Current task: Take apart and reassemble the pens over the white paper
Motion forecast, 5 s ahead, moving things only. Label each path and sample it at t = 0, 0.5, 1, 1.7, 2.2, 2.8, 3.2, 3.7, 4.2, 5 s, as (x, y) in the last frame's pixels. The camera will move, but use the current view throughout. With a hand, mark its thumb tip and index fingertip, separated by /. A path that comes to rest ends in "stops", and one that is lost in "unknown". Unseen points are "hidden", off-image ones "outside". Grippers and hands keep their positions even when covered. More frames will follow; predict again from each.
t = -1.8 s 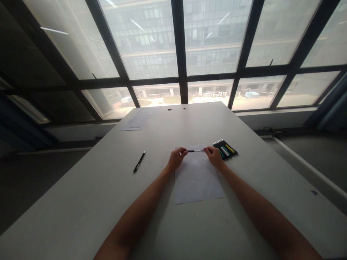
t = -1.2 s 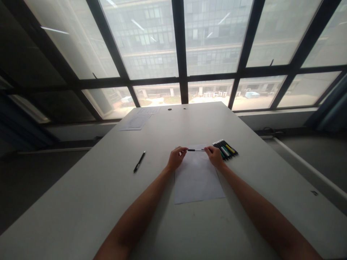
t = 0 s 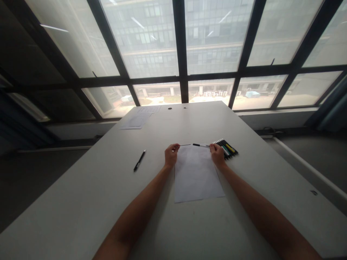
clear pen with black grip: (202, 146) (201, 146) (197, 151) stops
thin pen ink refill: (184, 145) (183, 144) (193, 150) (194, 152) (194, 151) (195, 150) (195, 151) (198, 149) (196, 150) (195, 151)
left hand: (179, 146)/(180, 146) (179, 146)/(179, 145) (186, 149)/(187, 150) (189, 154)/(190, 152) (186, 151)/(186, 149) (187, 154)/(188, 150) (188, 153)/(189, 153) (183, 150)/(183, 150) (185, 149)/(185, 150) (186, 151)/(187, 151)
right hand: (211, 144)/(212, 151) (208, 145)/(207, 146) (204, 151)/(203, 152) (199, 154)/(198, 155) (202, 151)/(200, 151) (202, 152)/(200, 152) (201, 152)/(199, 152) (203, 151)/(202, 152) (202, 151)/(201, 152) (201, 152)/(199, 153)

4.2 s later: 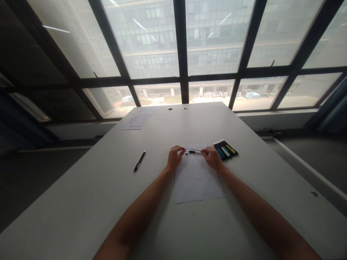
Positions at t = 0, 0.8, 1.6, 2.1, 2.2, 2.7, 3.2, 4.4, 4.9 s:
thin pen ink refill: (196, 150) (195, 152) (195, 152) (197, 149) (197, 149) (196, 149) (195, 151) (194, 153) (188, 146)

